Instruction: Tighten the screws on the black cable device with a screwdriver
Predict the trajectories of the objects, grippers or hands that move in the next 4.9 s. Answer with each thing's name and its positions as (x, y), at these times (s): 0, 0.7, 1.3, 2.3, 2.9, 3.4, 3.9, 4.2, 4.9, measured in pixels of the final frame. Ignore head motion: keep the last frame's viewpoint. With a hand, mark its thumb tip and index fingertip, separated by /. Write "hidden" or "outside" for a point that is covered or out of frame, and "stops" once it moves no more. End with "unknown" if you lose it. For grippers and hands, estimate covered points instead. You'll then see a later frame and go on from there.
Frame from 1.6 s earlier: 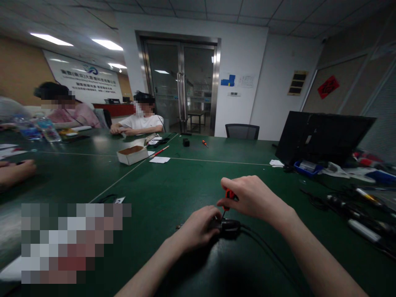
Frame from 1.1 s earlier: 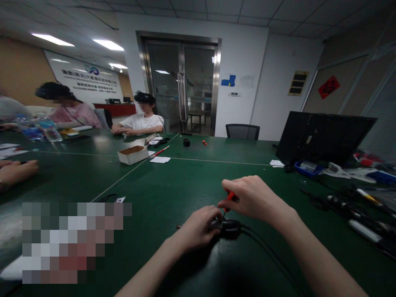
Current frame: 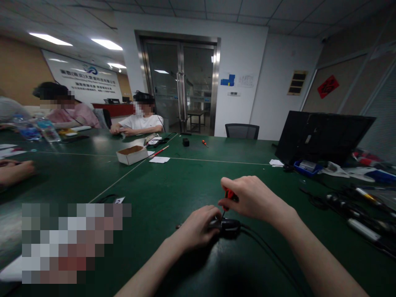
right hand: (223, 201)/(227, 196) (223, 204)/(226, 198) (224, 206)/(226, 200) (224, 201)/(227, 197) (225, 200)/(227, 196) (227, 203)/(224, 198) (223, 201)/(225, 199) (226, 204)/(222, 198) (212, 202)/(216, 196)

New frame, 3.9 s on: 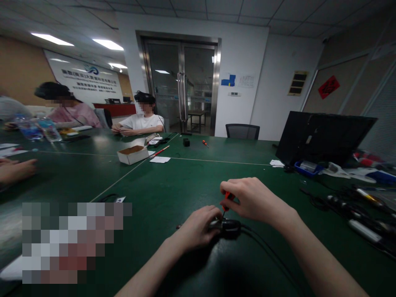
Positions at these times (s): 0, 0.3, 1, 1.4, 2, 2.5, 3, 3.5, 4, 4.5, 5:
right hand: (223, 201)/(226, 199) (226, 204)/(223, 198) (213, 202)/(216, 196) (223, 202)/(216, 193) (220, 200)/(214, 195) (220, 199)/(222, 192) (216, 204)/(226, 209) (217, 200)/(225, 195) (225, 207)/(223, 204) (215, 196)/(222, 194) (230, 207)/(224, 203)

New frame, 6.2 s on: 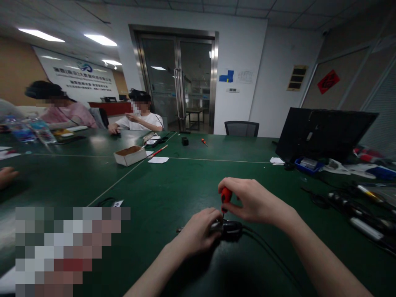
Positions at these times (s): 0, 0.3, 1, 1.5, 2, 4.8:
right hand: (227, 205)/(220, 198) (221, 213)/(225, 212) (223, 194)/(224, 192) (222, 203)/(225, 197) (228, 203)/(223, 196) unknown

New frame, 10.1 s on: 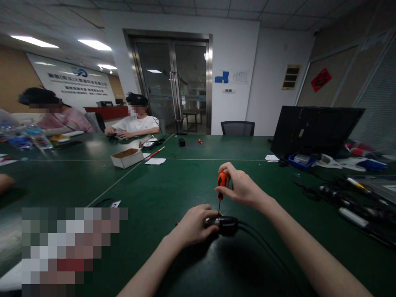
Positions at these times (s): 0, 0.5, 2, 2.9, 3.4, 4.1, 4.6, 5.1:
right hand: (217, 190)/(218, 176) (216, 187)/(218, 177) (217, 182)/(222, 175) (216, 183)/(222, 174) (217, 182)/(220, 174) (216, 182)/(220, 174) (221, 179)/(214, 174) (217, 182)/(221, 174)

